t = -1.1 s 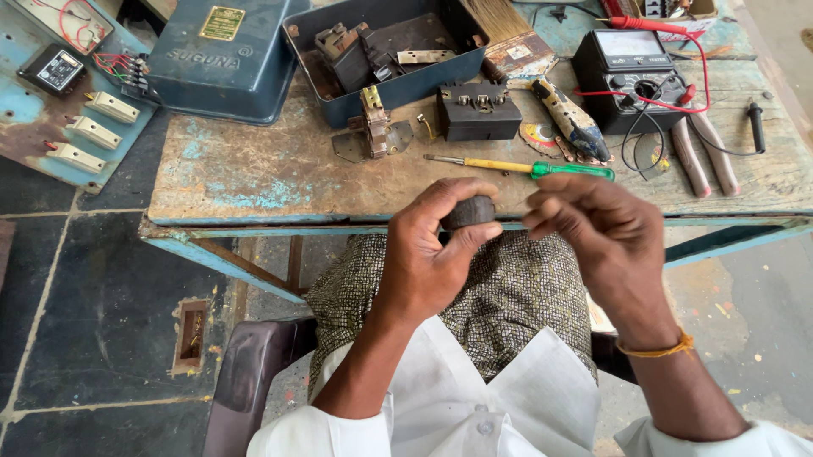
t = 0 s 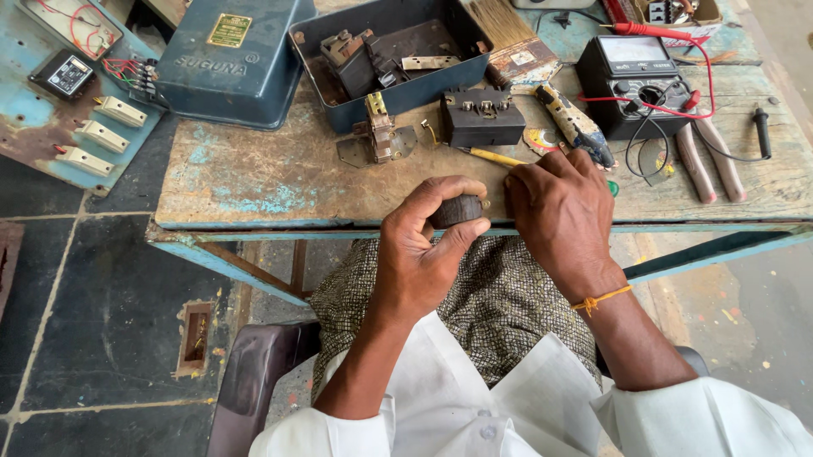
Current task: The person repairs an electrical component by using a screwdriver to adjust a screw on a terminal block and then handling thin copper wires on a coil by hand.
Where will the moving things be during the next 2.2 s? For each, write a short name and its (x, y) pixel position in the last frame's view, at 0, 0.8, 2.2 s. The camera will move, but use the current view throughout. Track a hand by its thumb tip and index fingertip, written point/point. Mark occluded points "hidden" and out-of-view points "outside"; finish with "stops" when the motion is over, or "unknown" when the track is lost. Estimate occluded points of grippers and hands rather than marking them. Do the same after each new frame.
dark round wire coil: (459, 211) (469, 220) (491, 226)
left hand: (486, 224)/(481, 193) (495, 230)/(487, 195) (506, 232)/(498, 205)
right hand: (510, 184)/(517, 179) (521, 212)/(513, 209) (521, 223)/(516, 212)

